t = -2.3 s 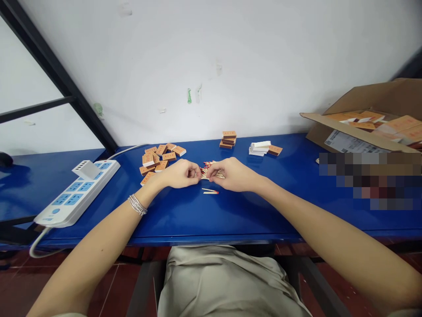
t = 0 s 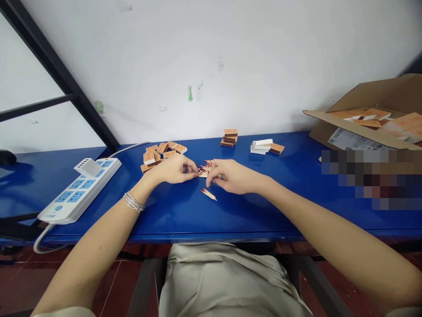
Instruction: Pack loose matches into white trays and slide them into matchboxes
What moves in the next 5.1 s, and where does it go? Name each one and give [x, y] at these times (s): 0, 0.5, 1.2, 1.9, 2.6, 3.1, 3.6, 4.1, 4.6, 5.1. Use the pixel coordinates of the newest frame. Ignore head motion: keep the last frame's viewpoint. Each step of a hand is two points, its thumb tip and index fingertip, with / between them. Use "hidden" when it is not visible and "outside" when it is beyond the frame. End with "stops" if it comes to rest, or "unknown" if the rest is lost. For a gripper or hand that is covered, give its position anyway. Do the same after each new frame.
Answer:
red-tipped matchstick: hidden hidden hidden hidden hidden [196, 165] [203, 175] [207, 165] [207, 187] [208, 186]
left hand: [196, 176]/[197, 176] [205, 192]/[206, 191] [195, 178]/[197, 177] [198, 179]/[202, 178] [198, 178]/[201, 178] [199, 165]/[198, 166] [207, 170]/[205, 171] [208, 167]/[208, 165] [193, 178]/[195, 176] [191, 179]/[192, 176]
right hand: [216, 182]/[207, 188] [215, 177]/[211, 179] [216, 176]/[215, 179] [217, 176]/[216, 179] [216, 181]/[214, 182] [214, 184]/[214, 185] [206, 177]/[209, 175] [207, 175]/[212, 177] [212, 191]/[217, 191] [217, 188]/[216, 190]

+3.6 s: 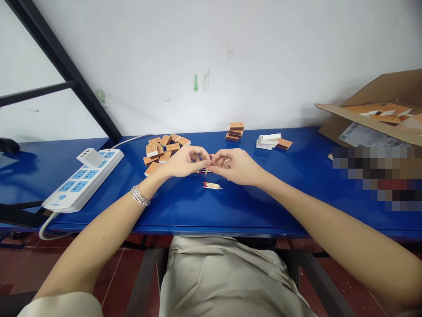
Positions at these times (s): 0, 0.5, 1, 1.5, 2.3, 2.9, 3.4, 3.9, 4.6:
red-tipped matchstick: [207, 168] [211, 158] [210, 181] [211, 179] [211, 183] hidden hidden hidden hidden
small bunch of matches: hidden hidden hidden hidden [212, 186] [212, 186] [212, 186] [209, 186] [210, 197]
left hand: [211, 164]/[209, 164] [213, 161]/[212, 159] [196, 171]/[198, 169] [194, 172]/[195, 169] [197, 172]/[196, 171] [201, 168]/[198, 168] stops
right hand: [210, 170]/[212, 168] [211, 169]/[216, 170] [215, 185]/[221, 185] [220, 182]/[219, 184] [216, 184]/[214, 186] [225, 179]/[219, 181] [222, 175]/[214, 175] [212, 192]/[215, 188] [214, 184]/[216, 185]

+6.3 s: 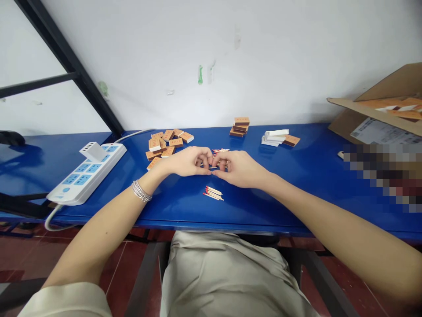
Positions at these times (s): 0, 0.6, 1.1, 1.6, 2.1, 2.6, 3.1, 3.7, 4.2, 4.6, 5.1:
red-tipped matchstick: [214, 168] [213, 167] [216, 176] [212, 185] [212, 185] [212, 185] [212, 185] hidden hidden hidden hidden
red-tipped matchstick: hidden hidden hidden hidden hidden hidden [214, 171] [216, 182] [210, 200] stops
red-tipped matchstick: hidden hidden hidden hidden hidden hidden hidden hidden [206, 164] [214, 162] [214, 185]
left hand: [211, 174]/[211, 166] [207, 171]/[211, 168] [202, 167]/[207, 166] [206, 165]/[207, 162] [216, 166]/[214, 163] [209, 167]/[208, 167] [207, 157]/[204, 160] [201, 165]/[200, 165] [203, 165]/[202, 165] [212, 164]/[211, 164] [203, 167]/[203, 168]
right hand: [216, 173]/[215, 169] [220, 170]/[218, 171] [217, 180]/[214, 177] [216, 176]/[214, 172] [219, 166]/[218, 167] [225, 182]/[225, 182] [223, 175]/[223, 176] [221, 180]/[220, 181] [220, 185]/[217, 188] [218, 167]/[217, 168] [222, 189]/[221, 192]

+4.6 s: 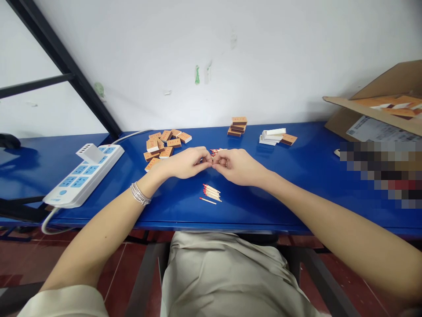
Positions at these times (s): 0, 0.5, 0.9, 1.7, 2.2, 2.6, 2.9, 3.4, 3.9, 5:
red-tipped matchstick: [212, 162] [213, 185] [213, 184] hidden hidden hidden hidden hidden hidden hidden
red-tipped matchstick: hidden hidden hidden hidden [203, 157] [215, 154] [217, 155] [212, 186] hidden hidden
red-tipped matchstick: hidden hidden hidden hidden hidden hidden [213, 148] [208, 151] [215, 159] [211, 185]
left hand: [210, 164]/[209, 164] [201, 167]/[201, 168] [210, 163]/[209, 163] [200, 160]/[199, 160] [200, 157]/[199, 159] [220, 152]/[216, 157] [216, 148]/[213, 151] [205, 151]/[205, 149] [215, 161]/[211, 161] [209, 157]/[206, 159]
right hand: [216, 167]/[215, 168] [220, 189]/[219, 192] [217, 173]/[219, 173] [220, 188]/[217, 190] [217, 177]/[214, 178] [211, 159]/[212, 161] [214, 164]/[216, 166] [216, 189]/[219, 191] [216, 163]/[217, 160] [214, 187]/[212, 185]

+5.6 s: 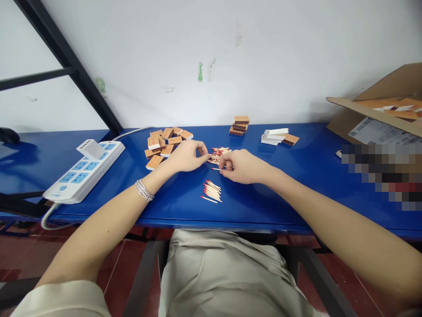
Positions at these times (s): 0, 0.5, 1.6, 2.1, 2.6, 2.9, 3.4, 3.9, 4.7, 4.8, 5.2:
red-tipped matchstick: [217, 169] [214, 182] hidden hidden hidden hidden hidden hidden hidden hidden hidden
red-tipped matchstick: hidden hidden hidden hidden [234, 168] [232, 166] [216, 179] [217, 184] [217, 184] [217, 184] hidden
red-tipped matchstick: hidden hidden hidden hidden hidden hidden hidden hidden [218, 164] [216, 165] [217, 182]
right hand: [226, 173]/[223, 173] [222, 181]/[219, 184] [228, 169]/[223, 170] [223, 180]/[220, 183] [237, 165]/[234, 167] [241, 169]/[239, 171] [225, 180]/[223, 184] [227, 167]/[220, 165] [227, 167]/[225, 169] [226, 169]/[225, 171] [225, 184]/[223, 187]

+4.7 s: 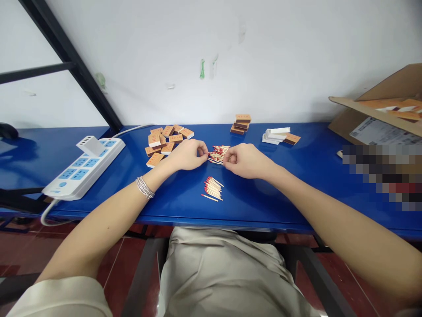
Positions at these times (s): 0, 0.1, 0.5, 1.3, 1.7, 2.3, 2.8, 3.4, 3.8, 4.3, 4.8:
red-tipped matchstick: [218, 162] [217, 163] [217, 180] [218, 180] hidden hidden hidden hidden hidden hidden hidden
red-tipped matchstick: hidden hidden hidden [216, 165] [218, 178] [218, 179] hidden hidden hidden hidden hidden
red-tipped matchstick: hidden hidden hidden hidden [212, 161] [212, 161] [216, 168] [216, 178] hidden hidden hidden
left hand: [204, 157]/[206, 156] [204, 157]/[206, 156] [204, 157]/[206, 156] [203, 156]/[206, 156] [204, 156]/[206, 156] [203, 156]/[206, 156] [203, 157]/[206, 156] [204, 159]/[207, 158] [203, 160]/[206, 157] [208, 167]/[219, 171] [200, 157]/[205, 158]
right hand: [228, 165]/[226, 168] [227, 168]/[225, 170] [226, 183]/[223, 185] [225, 167]/[224, 170] [225, 179]/[223, 182] [222, 169]/[215, 166] [226, 170]/[217, 172] [230, 170]/[221, 174] [230, 167]/[222, 171] [230, 168]/[220, 170] [222, 169]/[217, 170]

